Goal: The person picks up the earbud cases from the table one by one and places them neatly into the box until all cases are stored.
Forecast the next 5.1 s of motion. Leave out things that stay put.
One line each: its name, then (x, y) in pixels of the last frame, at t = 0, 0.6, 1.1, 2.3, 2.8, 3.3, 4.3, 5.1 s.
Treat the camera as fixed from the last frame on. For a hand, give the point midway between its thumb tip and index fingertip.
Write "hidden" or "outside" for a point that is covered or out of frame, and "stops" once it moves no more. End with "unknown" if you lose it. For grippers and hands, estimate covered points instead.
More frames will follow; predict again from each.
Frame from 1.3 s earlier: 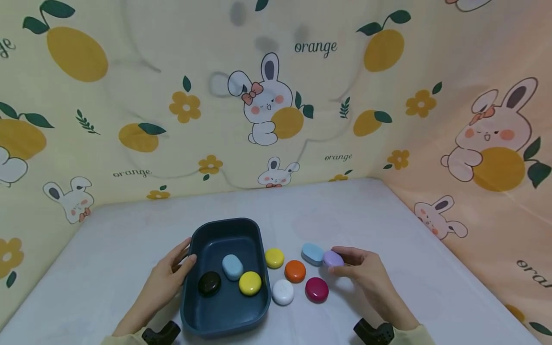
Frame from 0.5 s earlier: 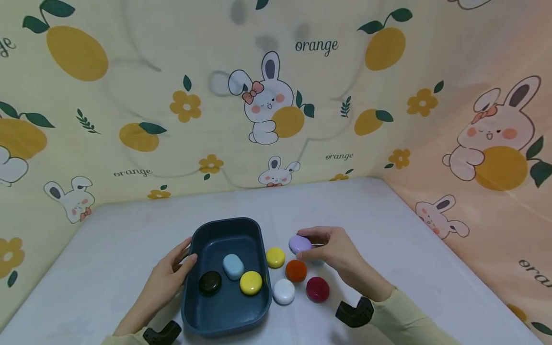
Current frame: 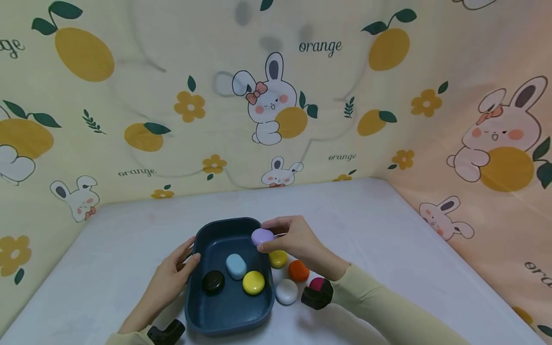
purple round earbud case: (263, 238) (235, 247) (228, 258) (214, 264) stops
right hand: (264, 236) (237, 247) (234, 251) (323, 241) (323, 261) (321, 271) (320, 283) (320, 287)

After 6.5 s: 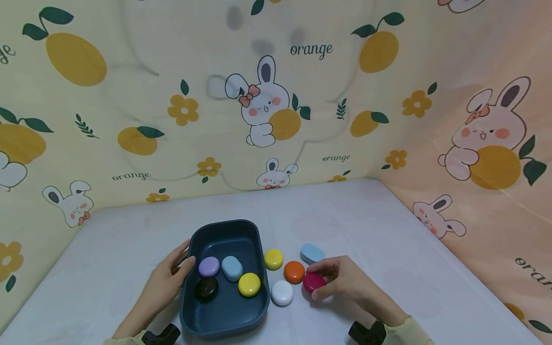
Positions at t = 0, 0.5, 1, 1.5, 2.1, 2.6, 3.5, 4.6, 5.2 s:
magenta round earbud case: (314, 283) (314, 279) (311, 274) (303, 265) (292, 259) (280, 258) (242, 281) (231, 315) (231, 315)
right hand: (314, 281) (313, 277) (310, 271) (303, 262) (292, 257) (279, 256) (240, 279) (248, 272) (272, 247)

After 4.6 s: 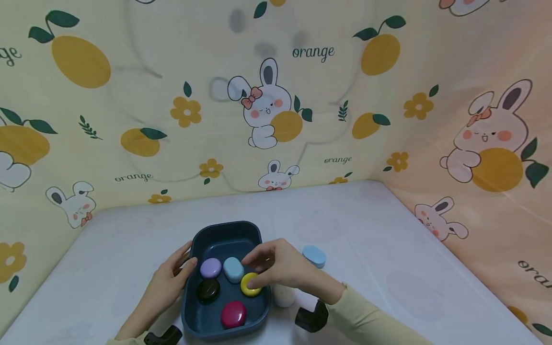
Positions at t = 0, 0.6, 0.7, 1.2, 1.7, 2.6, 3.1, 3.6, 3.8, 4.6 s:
right hand: (250, 273) (274, 248) (278, 245) (300, 239) (315, 239) (314, 253) (313, 254) (314, 254) (313, 254) (309, 252)

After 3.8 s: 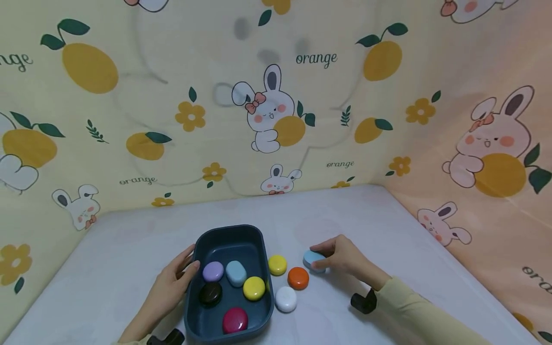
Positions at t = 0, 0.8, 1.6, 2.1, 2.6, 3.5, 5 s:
light blue oval earbud case: (315, 261) (313, 259) (275, 253) (249, 266) (241, 279) (234, 295) (234, 295)
right hand: (315, 258) (312, 256) (274, 249) (248, 264) (240, 276) (265, 252) (301, 264)

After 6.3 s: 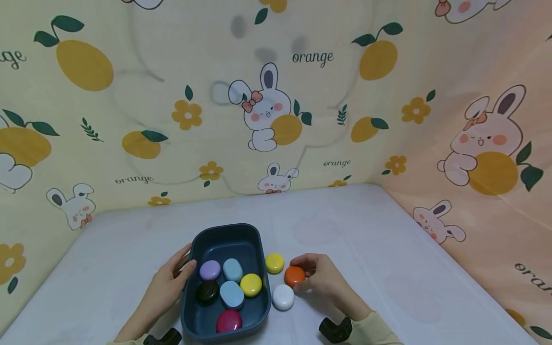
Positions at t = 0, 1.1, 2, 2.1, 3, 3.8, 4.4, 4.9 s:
orange round earbud case: (294, 276) (295, 275) (288, 244) (284, 243) (249, 244) (236, 247) stops
right hand: (296, 276) (296, 273) (290, 244) (287, 242) (251, 243) (255, 236) (265, 233) (278, 251)

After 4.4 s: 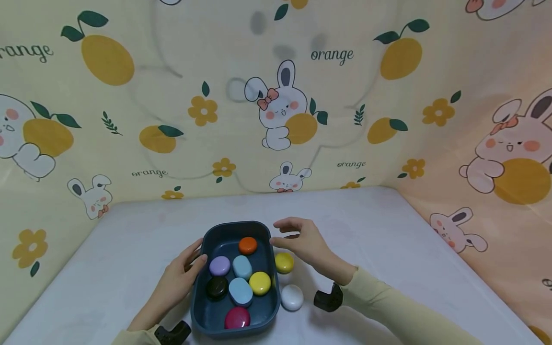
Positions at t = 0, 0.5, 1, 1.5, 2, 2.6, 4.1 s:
white round earbud case: (292, 297) (292, 297) (292, 297) (292, 297) (292, 297) (292, 297) (297, 275)
right hand: (277, 233) (290, 251) (296, 278) (295, 284) (296, 290) (295, 296) (300, 274)

